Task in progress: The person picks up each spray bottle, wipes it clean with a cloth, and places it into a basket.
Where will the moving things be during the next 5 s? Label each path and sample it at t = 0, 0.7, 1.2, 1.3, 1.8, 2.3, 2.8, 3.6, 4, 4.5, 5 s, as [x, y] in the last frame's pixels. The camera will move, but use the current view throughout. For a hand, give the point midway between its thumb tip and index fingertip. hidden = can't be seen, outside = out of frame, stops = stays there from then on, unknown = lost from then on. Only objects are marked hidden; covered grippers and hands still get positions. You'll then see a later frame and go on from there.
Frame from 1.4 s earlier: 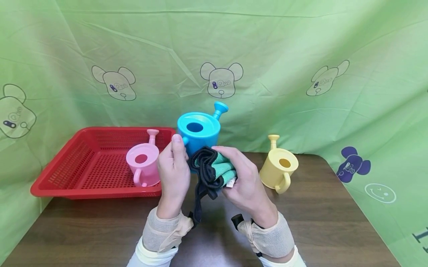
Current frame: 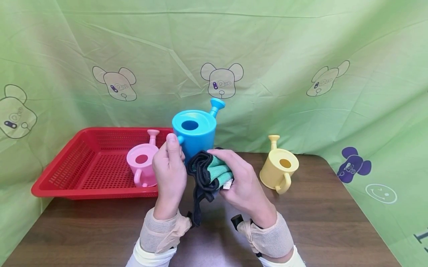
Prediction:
blue plastic watering can: [195, 136] [192, 135] [191, 135] [192, 134] [189, 135] [197, 138] [200, 140] [196, 138] [192, 136] [187, 134] [182, 130]
green cloth with black trim: [209, 174] [207, 176] [208, 176] [208, 176] [212, 174] [227, 162] [225, 162] [220, 164] [216, 167] [213, 170] [211, 172]
left hand: [182, 147] [178, 146] [177, 145] [177, 145] [175, 144] [181, 145] [186, 148] [180, 146] [176, 146] [170, 144] [163, 143]
right hand: [217, 167] [214, 168] [215, 168] [215, 168] [218, 168] [236, 150] [234, 151] [226, 156] [222, 160] [220, 164] [217, 165]

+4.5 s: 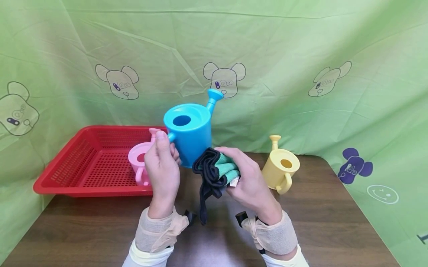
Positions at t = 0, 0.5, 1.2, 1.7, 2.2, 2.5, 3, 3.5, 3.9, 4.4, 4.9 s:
blue plastic watering can: [190, 134] [185, 131] [186, 132] [200, 139] [201, 140] [199, 138] [196, 136] [191, 134] [188, 132] [184, 130] [182, 130]
green cloth with black trim: [215, 171] [213, 172] [222, 166] [236, 159] [234, 157] [232, 157] [228, 159] [224, 161] [223, 162] [221, 164] [220, 165]
left hand: [173, 144] [165, 143] [164, 143] [179, 146] [181, 147] [178, 146] [175, 146] [168, 145] [163, 145] [157, 146] [155, 148]
right hand: [222, 165] [219, 165] [227, 158] [245, 147] [242, 146] [238, 147] [235, 151] [231, 152] [228, 155] [225, 157] [225, 159]

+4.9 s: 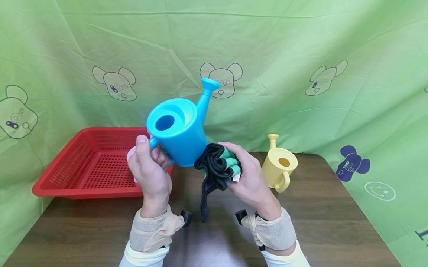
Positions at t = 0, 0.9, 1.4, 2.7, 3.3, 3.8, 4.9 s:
blue plastic watering can: [179, 131] [183, 136] [189, 139] [196, 143] [191, 139] [187, 137] [180, 133]
green cloth with black trim: [217, 165] [226, 163] [232, 161] [236, 158] [230, 159] [226, 160] [224, 162]
left hand: [152, 150] [156, 149] [163, 149] [171, 152] [166, 150] [162, 148] [150, 149]
right hand: [222, 160] [233, 152] [240, 150] [241, 148] [232, 150] [230, 153] [227, 156]

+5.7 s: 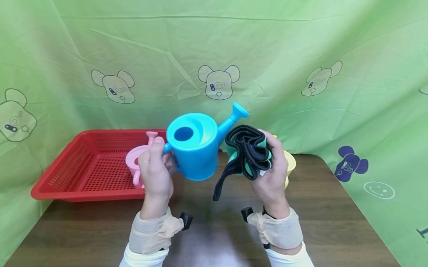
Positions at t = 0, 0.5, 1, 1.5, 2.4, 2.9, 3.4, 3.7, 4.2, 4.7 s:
blue plastic watering can: [195, 145] [205, 148] [202, 145] [198, 144] [194, 144] [199, 146] [198, 145] [195, 143] [192, 141] [197, 144]
green cloth with black trim: [247, 151] [249, 149] [244, 149] [240, 151] [243, 150] [249, 147] [245, 148] [239, 151] [239, 151] [254, 144]
left hand: [166, 153] [178, 156] [177, 154] [170, 154] [165, 152] [171, 153] [170, 153] [165, 151] [162, 151] [168, 151]
right hand: [256, 142] [258, 140] [251, 141] [247, 144] [251, 142] [257, 139] [253, 139] [246, 143] [246, 145] [261, 135]

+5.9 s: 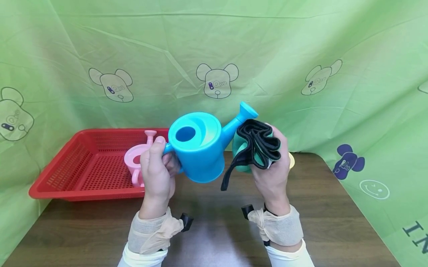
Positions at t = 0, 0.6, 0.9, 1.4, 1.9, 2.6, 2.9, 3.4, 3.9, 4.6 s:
blue plastic watering can: [197, 146] [192, 144] [193, 144] [195, 148] [198, 149] [197, 148] [193, 146] [190, 147] [185, 148] [184, 153]
green cloth with black trim: [255, 145] [239, 154] [239, 155] [247, 152] [258, 149] [267, 145] [267, 143] [260, 140] [258, 142] [251, 151]
left hand: [167, 154] [161, 153] [161, 153] [163, 153] [167, 154] [167, 154] [164, 154] [160, 153] [156, 148] [155, 156]
right hand: [261, 136] [242, 146] [243, 147] [249, 145] [261, 141] [268, 133] [271, 133] [267, 132] [266, 135] [255, 145]

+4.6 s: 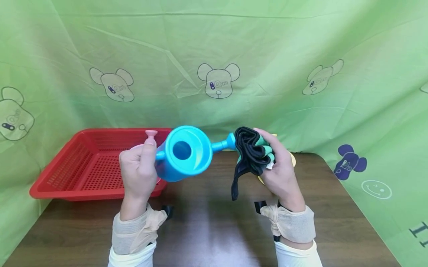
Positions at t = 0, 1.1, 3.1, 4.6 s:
blue plastic watering can: [185, 153] [180, 155] [195, 168] [194, 172]
green cloth with black trim: [253, 151] [254, 150] [248, 159] [237, 161]
left hand: [156, 155] [144, 156] [166, 151] [164, 153]
right hand: [256, 144] [257, 143] [254, 158] [231, 162]

